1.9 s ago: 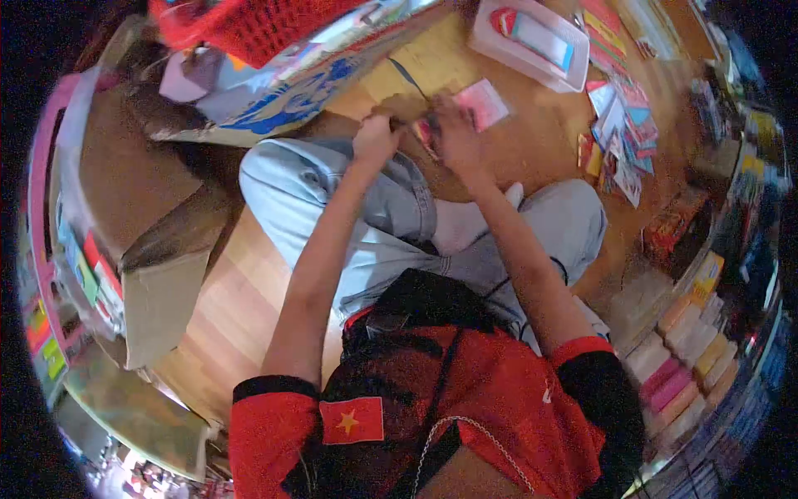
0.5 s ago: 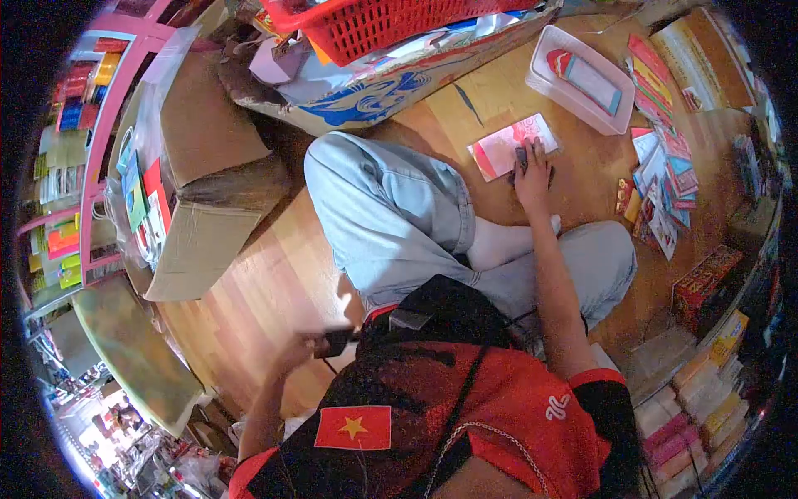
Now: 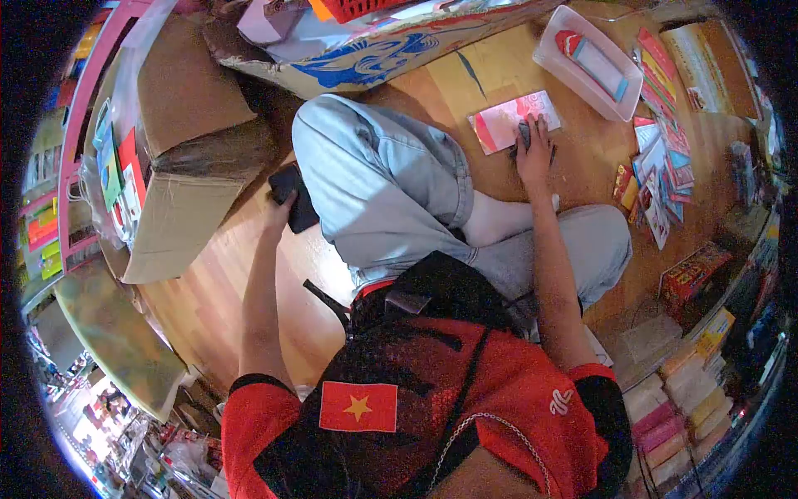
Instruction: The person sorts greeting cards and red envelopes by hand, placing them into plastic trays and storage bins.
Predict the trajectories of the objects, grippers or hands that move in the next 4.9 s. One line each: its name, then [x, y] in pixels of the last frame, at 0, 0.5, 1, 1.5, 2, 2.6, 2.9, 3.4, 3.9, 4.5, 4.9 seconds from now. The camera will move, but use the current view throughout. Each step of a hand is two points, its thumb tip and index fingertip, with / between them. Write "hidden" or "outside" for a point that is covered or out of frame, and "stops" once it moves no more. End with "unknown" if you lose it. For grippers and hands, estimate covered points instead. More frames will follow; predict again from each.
dark wiping cloth: [529, 136] [539, 126] [504, 127] [531, 116] [532, 112] [497, 129] [508, 127] [561, 120] [606, 153] [548, 127] [491, 102]
left hand: [286, 191]/[278, 189] [435, 148]/[439, 128] [474, 131]/[473, 99] [469, 125]/[464, 105] [467, 129]/[469, 111] [463, 123]/[464, 103] [465, 124]/[466, 106] [498, 134]/[484, 105] [495, 120]/[512, 113] [550, 132]/[557, 110] [501, 105]/[510, 83]
right hand: [518, 134]/[531, 115] [530, 121]/[552, 109] [492, 130]/[501, 108] [518, 121]/[520, 100] [511, 113]/[524, 95] [491, 139]/[493, 114] [493, 126]/[508, 104] [559, 116]/[570, 107] [612, 145]/[622, 147] [559, 132]/[562, 115] [556, 132]/[562, 118]

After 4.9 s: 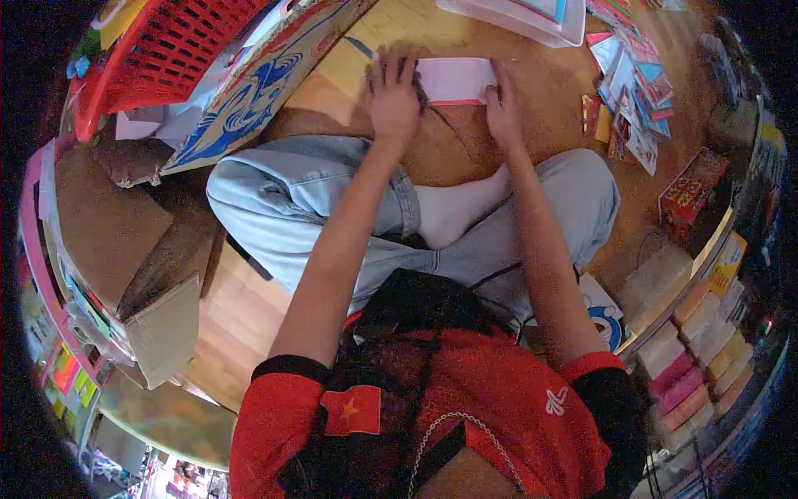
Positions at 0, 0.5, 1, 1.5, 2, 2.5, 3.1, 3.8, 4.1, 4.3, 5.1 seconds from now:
dark wiping cloth: [399, 82] [399, 87] [400, 86] [381, 77] [388, 70] [413, 67] [376, 80] [467, 82] [394, 71] [460, 82] [372, 83]
left hand: [414, 81]/[415, 51] [416, 86]/[411, 62] [415, 79]/[405, 56] [397, 71]/[385, 50] [411, 63]/[397, 37] [431, 68]/[420, 42] [399, 80]/[389, 56] [474, 91]/[474, 62] [421, 79]/[411, 47] [468, 93]/[467, 63] [383, 79]/[371, 52]

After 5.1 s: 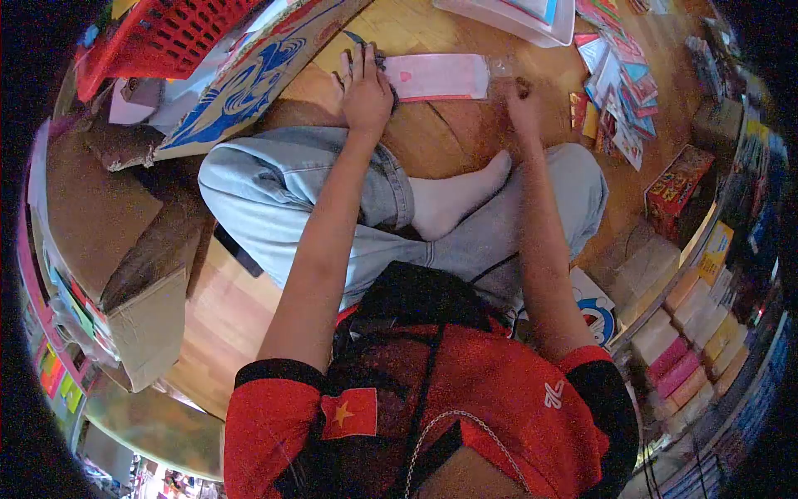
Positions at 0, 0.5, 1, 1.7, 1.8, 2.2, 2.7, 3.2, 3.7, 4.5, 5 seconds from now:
pink envelope pack with hearts: [434, 77] [432, 77] [432, 77] [431, 79] [432, 79] [431, 79] [434, 79] [519, 19] outside outside outside
dark wiping cloth: [369, 75] [367, 72] [369, 74] [440, 63] [443, 63] [438, 63] [437, 66] [366, 62] [394, 66] [401, 71] [403, 70]
left hand: [380, 72]/[370, 45] [386, 71]/[369, 45] [387, 71]/[371, 46] [456, 80]/[479, 63] [452, 82]/[474, 66] [452, 83]/[462, 65] [453, 85]/[462, 66] [373, 53]/[377, 37] [402, 66]/[407, 50] [410, 70]/[416, 55] [412, 71]/[416, 55]
right hand: [512, 78]/[517, 77] [482, 78]/[492, 78] [471, 94]/[479, 77] [470, 112]/[470, 80] [472, 115]/[469, 84] [488, 114]/[490, 95] [477, 85]/[489, 79] [568, 36]/[574, 41] [551, 2]/[565, 6] outside outside

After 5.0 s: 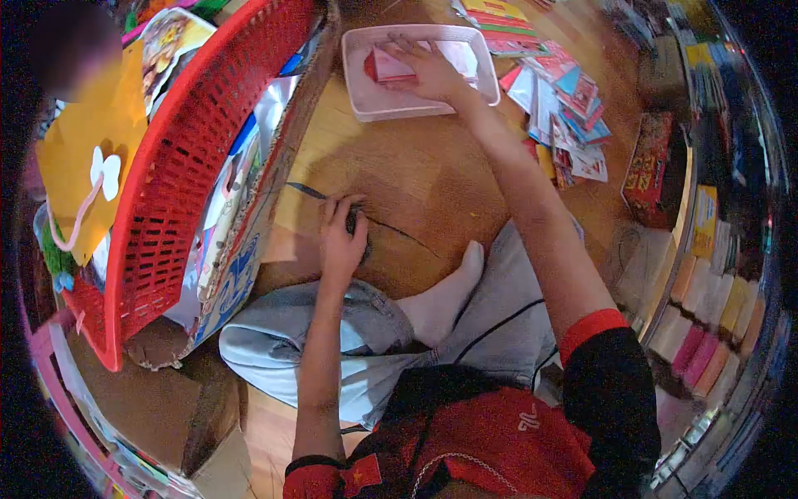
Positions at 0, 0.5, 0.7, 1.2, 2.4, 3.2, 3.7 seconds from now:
dark wiping cloth: [352, 220] [354, 221] [352, 222] [330, 225] [401, 194] [390, 210] [388, 210]
white card with red picture: hidden hidden [568, 152] [507, 146] [368, 215] [393, 204] [393, 206]
left hand: [360, 217]/[358, 199] [362, 216]/[356, 197] [359, 220]/[355, 202] [339, 225]/[338, 208] unknown
right hand: [390, 82]/[382, 45] [554, 145]/[567, 131] [574, 150]/[577, 143] [565, 138]/[557, 135] [397, 201]/[391, 180] [393, 225]/[381, 195] [390, 223]/[377, 198]

